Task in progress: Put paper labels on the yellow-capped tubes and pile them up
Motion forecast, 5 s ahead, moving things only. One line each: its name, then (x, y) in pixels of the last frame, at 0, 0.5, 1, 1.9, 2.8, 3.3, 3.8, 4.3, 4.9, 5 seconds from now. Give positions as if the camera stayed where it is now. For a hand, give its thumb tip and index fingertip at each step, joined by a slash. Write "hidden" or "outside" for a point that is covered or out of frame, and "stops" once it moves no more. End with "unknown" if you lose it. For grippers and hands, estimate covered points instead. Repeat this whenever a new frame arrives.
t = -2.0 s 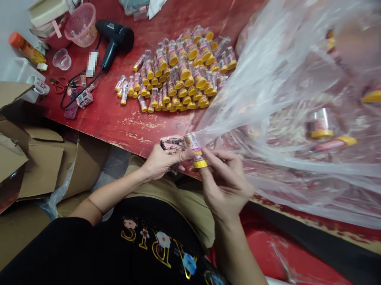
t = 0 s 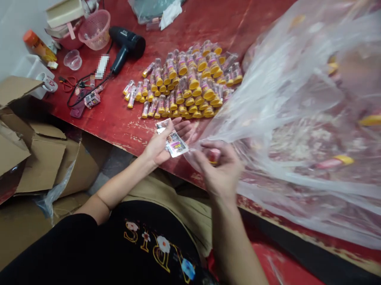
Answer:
stack of printed labels: (172, 139) (171, 145) (168, 142) (181, 150) (139, 118) (137, 98) (145, 121) (168, 138) (174, 142) (176, 142)
yellow-capped tube: (213, 156) (220, 159) (226, 164) (211, 156) (152, 117) (146, 105) hidden hidden hidden hidden
yellow-capped tube: (333, 162) (333, 162) (333, 162) (333, 162) (355, 160) (364, 159) (313, 154) (222, 155) (250, 160) (253, 161)
left hand: (175, 119)/(181, 120) (197, 141)/(185, 137) (194, 133)/(181, 130) (215, 162)/(201, 152) (161, 114)/(151, 112) (152, 95)/(143, 94) (151, 110)/(153, 104) (198, 137)/(185, 129) (201, 140)/(188, 136) (202, 141)/(189, 137)
right hand: (193, 150)/(203, 150) (199, 148)/(201, 150) (217, 167)/(226, 155) (212, 174)/(215, 160) (200, 169)/(211, 155) (366, 156)/(361, 156) (276, 140)/(267, 143) (205, 141)/(204, 146) (263, 161)/(266, 146) (257, 161)/(266, 149)

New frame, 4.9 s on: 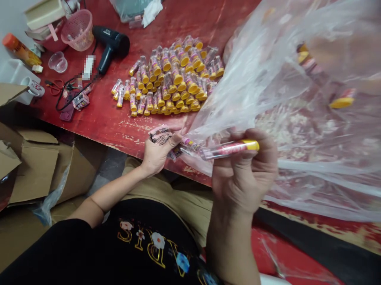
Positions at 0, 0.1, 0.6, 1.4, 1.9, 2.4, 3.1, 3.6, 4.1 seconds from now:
stack of printed labels: (162, 138) (163, 138) (167, 138) (162, 141) (127, 91) (152, 119) (164, 137) stops
yellow-capped tube: (231, 149) (233, 149) (196, 149) (186, 141) (135, 101) hidden hidden hidden hidden
yellow-capped tube: (343, 100) (343, 100) (343, 100) (343, 100) (343, 100) (287, 124) (216, 154) (211, 156) hidden
left hand: (185, 134)/(175, 131) (186, 135)/(176, 132) (195, 142)/(185, 131) (195, 149)/(181, 133) (146, 93)/(132, 88) (161, 111)/(162, 99) (189, 127)/(174, 137) (187, 128)/(174, 134) (195, 133)/(180, 138)
right hand: (241, 149)/(244, 134) (236, 149)/(245, 137) (198, 166)/(207, 150) (192, 153)/(197, 151) (225, 160)/(233, 150) (293, 102)/(343, 112) (209, 138)/(203, 147) (201, 164)/(207, 149) unknown

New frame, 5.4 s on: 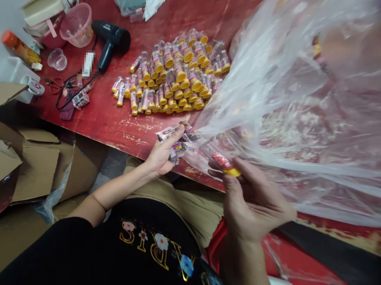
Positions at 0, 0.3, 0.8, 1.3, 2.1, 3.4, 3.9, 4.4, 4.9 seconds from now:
stack of printed labels: (170, 140) (170, 139) (170, 141) (176, 148) (167, 148) (181, 133) (181, 134) (171, 134) (170, 142)
yellow-capped tube: (221, 161) (217, 158) (217, 163) (206, 154) (190, 144) hidden hidden hidden hidden
yellow-capped tube: hidden hidden hidden hidden hidden hidden (331, 44) (292, 103) (226, 154)
left hand: (190, 125)/(185, 131) (191, 125)/(188, 129) (191, 128)/(187, 131) (210, 147)/(198, 145) (195, 142)/(188, 131) (213, 126)/(199, 129) (217, 132)/(191, 135) (193, 128)/(187, 129) (194, 131)/(187, 133)
right hand: (220, 175)/(234, 163) (217, 176)/(231, 163) (220, 178)/(234, 164) (206, 169)/(218, 155) (197, 156)/(202, 156) (212, 142)/(211, 153) (321, 46)/(322, 56) (269, 117)/(285, 102) (212, 157)/(246, 150)

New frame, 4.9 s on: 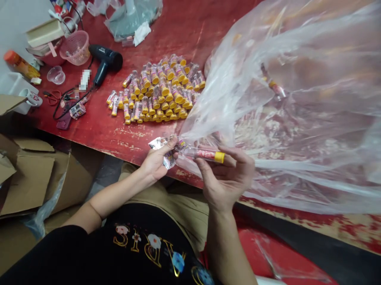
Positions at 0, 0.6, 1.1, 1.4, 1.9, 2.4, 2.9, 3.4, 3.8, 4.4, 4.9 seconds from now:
stack of printed labels: (161, 147) (165, 150) (151, 143) (140, 141) (145, 141) (167, 143) (154, 147) (163, 152) (160, 151) (162, 154) (164, 156)
yellow-capped tube: (206, 155) (188, 154) (172, 141) (151, 100) hidden hidden hidden hidden hidden hidden hidden
yellow-capped tube: hidden hidden hidden hidden hidden (200, 153) (214, 152) (205, 158) (188, 155) (187, 153) (190, 151)
left hand: (180, 137)/(174, 139) (198, 161)/(182, 154) (172, 138)/(165, 138) (145, 131)/(145, 127) (156, 130)/(154, 133) (183, 132)/(178, 136) (177, 132)/(167, 142) (180, 138)/(180, 141) (182, 138)/(177, 144) (187, 149)/(183, 151) (186, 150)/(187, 152)
right hand: (195, 159)/(220, 151) (192, 167)/(195, 159) (179, 146)/(179, 141) (153, 107)/(150, 105) unknown

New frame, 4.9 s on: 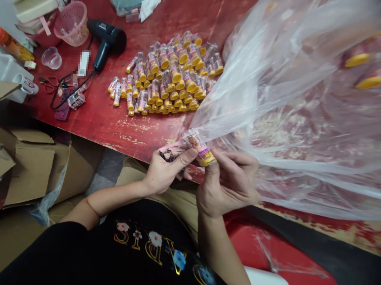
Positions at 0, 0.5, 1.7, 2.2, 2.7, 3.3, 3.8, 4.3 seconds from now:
stack of printed labels: (171, 154) (161, 140) (153, 138) (168, 136) (158, 142) (164, 148) stops
yellow-capped tube: (201, 149) (183, 133) hidden hidden hidden hidden hidden hidden
yellow-capped tube: hidden hidden hidden (213, 147) (211, 153) (209, 162) stops
left hand: (199, 149)/(197, 149) (183, 132)/(176, 123) (169, 127)/(165, 130) (190, 121)/(179, 129) (180, 127)/(175, 133) (186, 133)/(181, 139) (186, 133)/(179, 133) (186, 132)/(182, 140)
right hand: (205, 157)/(215, 150) (190, 146)/(195, 136) unknown

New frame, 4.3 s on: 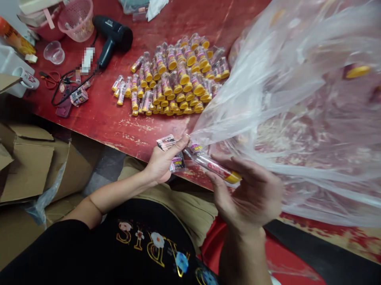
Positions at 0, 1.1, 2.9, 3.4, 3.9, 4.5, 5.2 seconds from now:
stack of printed labels: (170, 149) (173, 147) (144, 142) (179, 138) (177, 145) (166, 147) (169, 150)
yellow-capped tube: (217, 168) (209, 160) hidden hidden hidden hidden hidden
yellow-capped tube: hidden hidden hidden hidden (212, 153) (252, 160) (224, 169)
large translucent plastic bag: (301, 111) (301, 111) (378, 79) (367, 92) stops
left hand: (193, 134)/(188, 142) (213, 151)/(195, 141) (158, 132)/(155, 130) (205, 129)/(190, 137) (206, 134)/(195, 138) (189, 127)/(178, 141) (195, 137)/(182, 145)
right hand: (202, 175)/(233, 161) (206, 179)/(226, 157) (261, 75)/(253, 74) unknown

